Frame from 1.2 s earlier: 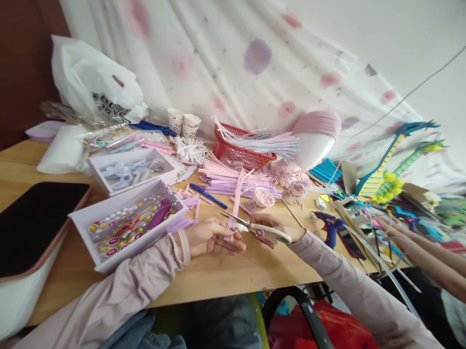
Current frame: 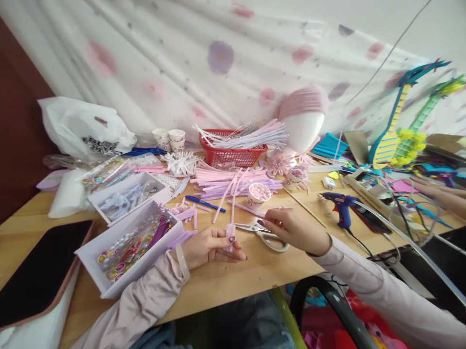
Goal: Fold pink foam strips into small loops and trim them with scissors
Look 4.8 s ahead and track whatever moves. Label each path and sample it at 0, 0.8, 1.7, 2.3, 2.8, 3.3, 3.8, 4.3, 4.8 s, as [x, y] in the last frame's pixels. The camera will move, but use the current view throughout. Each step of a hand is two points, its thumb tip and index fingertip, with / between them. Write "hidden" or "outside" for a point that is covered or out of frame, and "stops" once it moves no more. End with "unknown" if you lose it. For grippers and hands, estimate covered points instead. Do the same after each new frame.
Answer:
white-handled scissors: [262, 233] [277, 223] stops
pair of long pink strips: [230, 195] [230, 195] [230, 195] [230, 195] [229, 198] [240, 175] [242, 186] [241, 197] [247, 193]
short lilac strip piece: [229, 235] [229, 236] [229, 235] [230, 236] [231, 242] [222, 227] [214, 215] [214, 223] [217, 233]
left hand: [237, 240]/[238, 248] [238, 243]/[240, 251] [238, 243]/[241, 252] [239, 244]/[241, 252] [240, 253]/[242, 262] [231, 233]/[236, 238] [224, 219]/[229, 223] [216, 218]/[226, 216] [216, 220]/[226, 214]
right hand: [262, 224]/[268, 230] [276, 178]/[275, 181] [265, 189]/[265, 192] [265, 193]/[264, 194] [226, 207]/[235, 218] [234, 188]/[237, 197] [239, 187]/[242, 197] [228, 213]/[232, 214] [220, 225]/[221, 224]

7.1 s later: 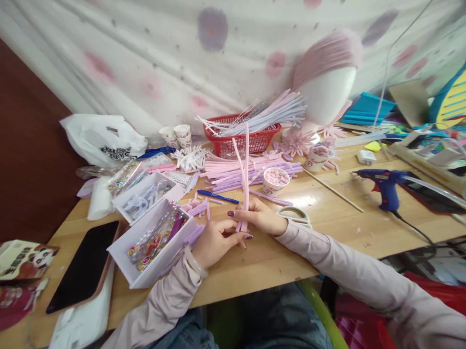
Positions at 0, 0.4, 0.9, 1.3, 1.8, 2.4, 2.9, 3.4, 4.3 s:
pair of long pink strips: [244, 180] [239, 182] [240, 182] [239, 182] [240, 183] [245, 175] [248, 185] [210, 186] [215, 179]
left hand: [248, 234]/[248, 236] [249, 240]/[247, 242] [247, 237]/[249, 238] [248, 241]/[244, 241] [245, 235]/[243, 237] [247, 231]/[248, 237] [246, 231]/[251, 236] [231, 209]/[236, 211] [233, 209]/[239, 212]
right hand: [229, 214]/[241, 228] [229, 222]/[244, 235] [230, 223]/[245, 234] [229, 221]/[241, 234] [228, 218]/[239, 234] [229, 218]/[245, 234] [228, 221]/[245, 234] [230, 232]/[230, 205] [233, 226]/[232, 208]

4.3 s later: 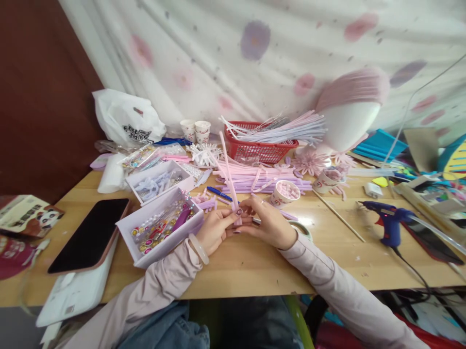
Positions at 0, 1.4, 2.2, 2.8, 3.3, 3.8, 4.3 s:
white-handled scissors: [300, 231] [283, 237] [270, 227] [271, 231] [272, 227] [274, 239] [278, 246]
pair of long pink strips: [230, 179] [253, 176] [257, 185] [256, 186] [249, 189] stops
short lilac strip piece: [237, 218] [241, 219] [242, 222] [242, 223] [242, 221] [232, 206] [243, 227]
left hand: [244, 212]/[248, 216] [250, 225]/[253, 230] [251, 229]/[251, 235] [250, 230]/[250, 236] [250, 227]/[250, 234] [241, 211]/[244, 215] [251, 233]/[256, 235]
right hand: [240, 228]/[242, 210] [282, 262]/[278, 237] [280, 248]/[265, 232] [267, 246]/[269, 234] [264, 236]/[271, 227] [285, 247]/[286, 238] [243, 220]/[247, 222]

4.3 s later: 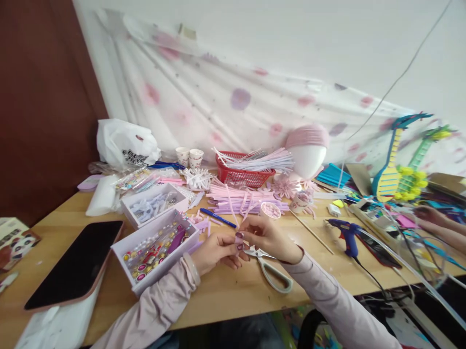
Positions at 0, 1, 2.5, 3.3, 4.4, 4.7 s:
pair of long pink strips: [237, 206] [237, 206] [237, 206] [253, 206] [268, 216] [269, 220]
short lilac strip piece: [237, 242] [235, 238] [233, 235] [228, 229] [245, 218] [246, 220]
paper cup of pink pieces: [270, 211] [270, 215] [281, 218] [291, 213] stops
left hand: [245, 246]/[248, 250] [244, 244]/[245, 247] [241, 240]/[243, 243] [237, 233]/[237, 235] [246, 221]/[248, 231] [248, 221]/[253, 224]
right hand: [238, 235]/[240, 237] [270, 201]/[271, 203] [275, 206]/[276, 207] [251, 216]/[251, 219] [253, 218]/[247, 240] [252, 222]/[245, 240]

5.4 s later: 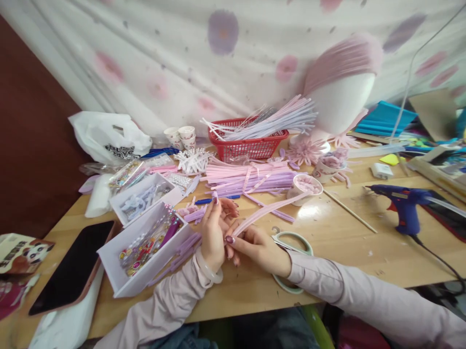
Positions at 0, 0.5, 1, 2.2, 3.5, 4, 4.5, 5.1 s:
pair of long pink strips: [265, 210] [258, 195] [264, 195] [271, 195] [265, 197] [264, 199] [270, 190] [264, 194]
short lilac strip piece: [215, 196] [223, 198] [231, 200] [235, 211] [238, 219] [239, 224] [240, 218] [244, 228]
left hand: [219, 200]/[230, 207] [243, 212]/[254, 216] [235, 207]/[245, 205] [243, 216]/[245, 225] [246, 225]/[249, 236] [247, 229]/[247, 242] [248, 223]/[249, 241] [254, 239]/[257, 239]
right hand: [229, 238]/[230, 243] [230, 233]/[240, 253] [245, 211]/[244, 217] [248, 209]/[255, 234] [249, 208]/[246, 220] [249, 209]/[244, 223] [249, 212]/[236, 212] [247, 210]/[242, 222]

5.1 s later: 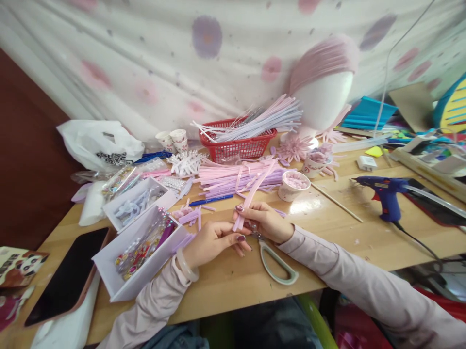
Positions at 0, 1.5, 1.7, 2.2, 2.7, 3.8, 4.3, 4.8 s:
short lilac strip piece: [236, 226] [236, 215] [237, 213] [236, 226] [236, 227] [237, 228] [236, 231] hidden
left hand: [244, 236]/[249, 235] [243, 239]/[238, 238] [244, 240]/[237, 237] [241, 233]/[236, 241] [240, 234]/[233, 243] [244, 237]/[242, 235] [241, 237]/[241, 238] [242, 232]/[243, 239]
right hand: [237, 208]/[234, 220] [235, 219]/[233, 233] [235, 217]/[233, 231] [233, 217]/[237, 218] [236, 213]/[243, 216] [235, 218]/[242, 222] [232, 222]/[241, 225] [233, 224]/[241, 224]

